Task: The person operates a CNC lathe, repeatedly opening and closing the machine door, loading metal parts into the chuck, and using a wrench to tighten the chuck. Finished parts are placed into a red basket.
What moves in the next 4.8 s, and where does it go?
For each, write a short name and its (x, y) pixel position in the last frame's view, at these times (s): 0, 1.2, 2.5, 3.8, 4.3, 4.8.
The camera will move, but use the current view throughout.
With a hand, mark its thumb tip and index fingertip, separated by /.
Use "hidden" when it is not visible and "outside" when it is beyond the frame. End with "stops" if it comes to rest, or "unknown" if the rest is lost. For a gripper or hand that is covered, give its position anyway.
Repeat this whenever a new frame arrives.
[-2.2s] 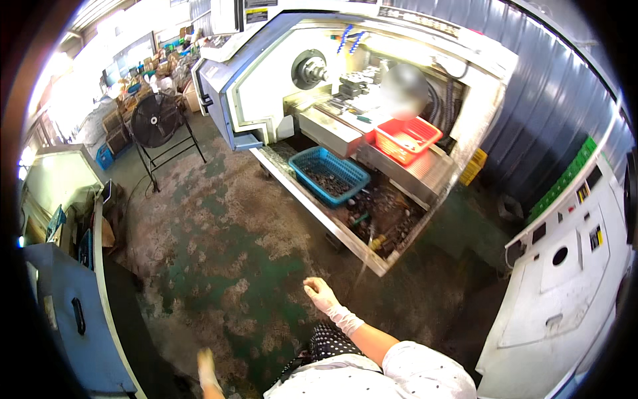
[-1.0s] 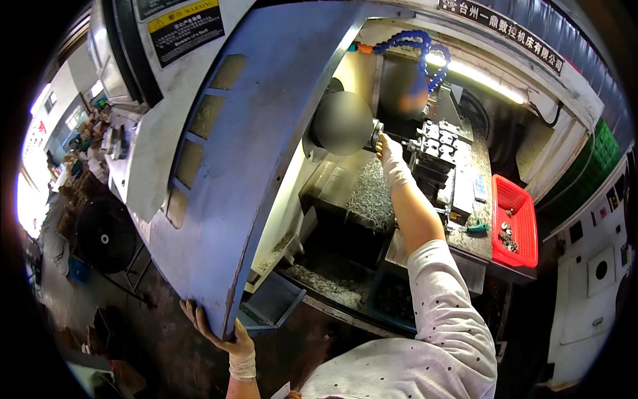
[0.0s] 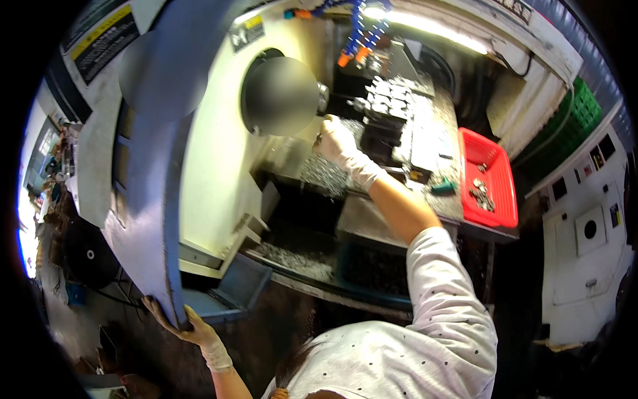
teal air blow gun with hose: hidden (451, 267) (326, 128) hidden hidden hidden
small metal blank: hidden hidden hidden (392, 268) (316, 101) (323, 97)
left hand: (178, 307)/(148, 304) (178, 296)/(142, 294) (190, 295)/(156, 289) (175, 306)/(140, 302) (185, 308)/(149, 302) (193, 318)/(157, 311)
right hand: (321, 135)/(327, 127) (460, 278)/(453, 263) (341, 108)/(325, 123) (388, 265)/(383, 258) (322, 94)/(309, 103) (313, 104)/(330, 93)

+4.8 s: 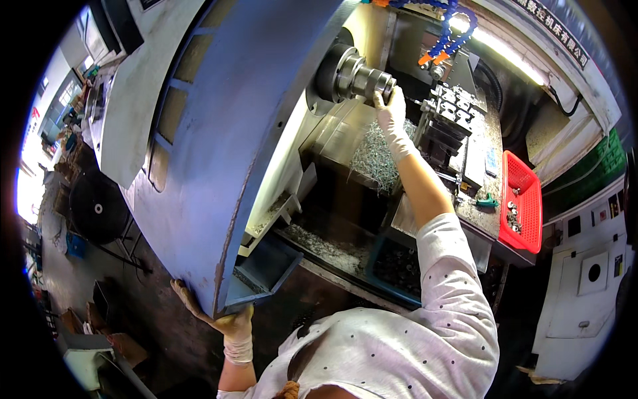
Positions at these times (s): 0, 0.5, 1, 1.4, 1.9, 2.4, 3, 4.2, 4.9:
left hand: (222, 302)/(181, 291) (90, 157)/(74, 141) (87, 121)/(91, 87) (107, 107)/(105, 87) outside unknown
right hand: (374, 94)/(391, 86) (383, 85)/(397, 89) (378, 86)/(396, 89) (370, 104)/(377, 100) (274, 345)/(273, 342) outside unknown

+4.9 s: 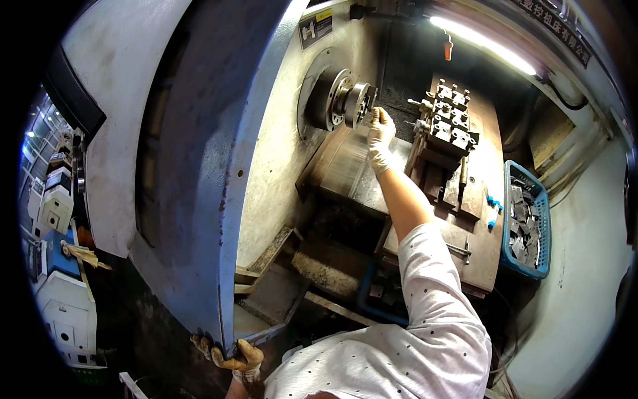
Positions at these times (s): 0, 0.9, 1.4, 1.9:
small metal wrench: (373, 110) (370, 113) (361, 123) (346, 129)
right hand: (372, 108)/(374, 107) (371, 112)/(367, 116) (357, 123)/(357, 129) (348, 127)/(347, 132)

